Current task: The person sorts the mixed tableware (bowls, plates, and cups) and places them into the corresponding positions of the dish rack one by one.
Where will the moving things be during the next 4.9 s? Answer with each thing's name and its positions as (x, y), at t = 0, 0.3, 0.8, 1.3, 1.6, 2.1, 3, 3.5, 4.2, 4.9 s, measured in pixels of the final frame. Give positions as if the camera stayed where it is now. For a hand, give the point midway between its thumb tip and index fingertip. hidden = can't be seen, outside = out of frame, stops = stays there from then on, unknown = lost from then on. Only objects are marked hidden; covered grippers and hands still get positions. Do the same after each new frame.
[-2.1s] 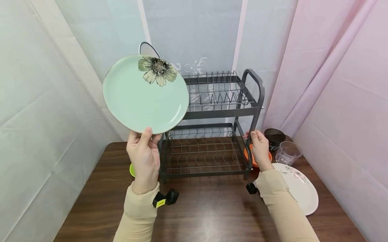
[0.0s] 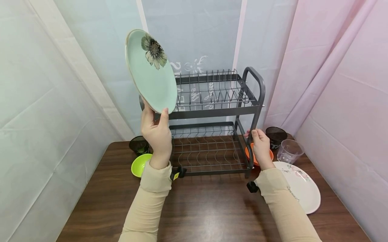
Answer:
mint green plate with flower print: (152, 72) (152, 72) (151, 71) (154, 70) (155, 70) (162, 68) (166, 71) stops
left hand: (157, 100) (158, 98) (157, 96) (159, 95) (160, 93) (162, 91) (165, 89) (166, 86) (165, 84) (164, 83)

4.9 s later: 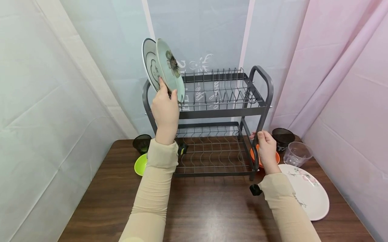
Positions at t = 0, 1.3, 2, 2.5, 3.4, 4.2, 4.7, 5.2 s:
left hand: (170, 82) (171, 84) (168, 98) (158, 109) (152, 130) (154, 132) (160, 132) (161, 132)

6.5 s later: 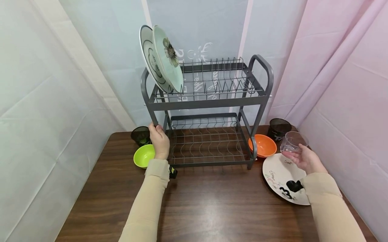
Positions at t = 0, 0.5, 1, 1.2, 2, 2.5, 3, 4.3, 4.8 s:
clear plastic cup: (293, 145) (293, 145) (292, 146) (292, 146) (282, 152) (269, 158) (258, 161) (223, 180) (219, 181)
left hand: (160, 124) (160, 124) (160, 125) (160, 125) (160, 125) (160, 125) (162, 132) (218, 174) (216, 175)
right hand: (303, 146) (301, 148) (298, 153) (298, 155) (288, 164) (276, 169) (266, 170) (237, 186) (233, 186)

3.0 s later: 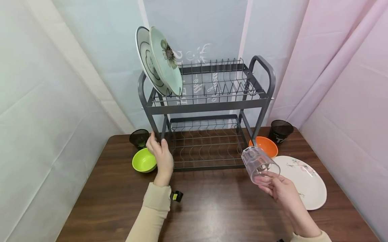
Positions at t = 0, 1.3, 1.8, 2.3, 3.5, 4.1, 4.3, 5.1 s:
clear plastic cup: (260, 165) (224, 185) (220, 187) (214, 182) (208, 182) (211, 158) (214, 150) (226, 139)
left hand: (161, 136) (219, 179) (217, 180) (212, 176) (207, 175) (210, 152) (212, 145) (227, 133)
right hand: (268, 174) (239, 191) (235, 191) (238, 187) (264, 118) stops

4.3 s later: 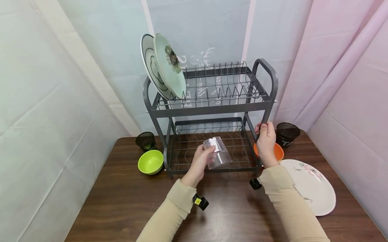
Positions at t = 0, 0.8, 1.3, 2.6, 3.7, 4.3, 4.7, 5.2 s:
clear plastic cup: (217, 153) (230, 141) (232, 138) (235, 133) stops
left hand: (216, 147) (231, 135) (234, 136) (237, 132) (234, 131) (232, 135) (233, 143) (223, 161)

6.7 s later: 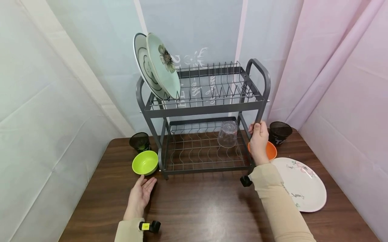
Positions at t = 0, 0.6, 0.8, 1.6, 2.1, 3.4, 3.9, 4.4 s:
lime green bowl: (145, 163) (146, 163) (145, 162) (145, 164) (142, 170) (183, 177) (201, 162) (218, 150)
left hand: (144, 179) (142, 174) (142, 172) (145, 175) (143, 181) (177, 189) (195, 173) (212, 157)

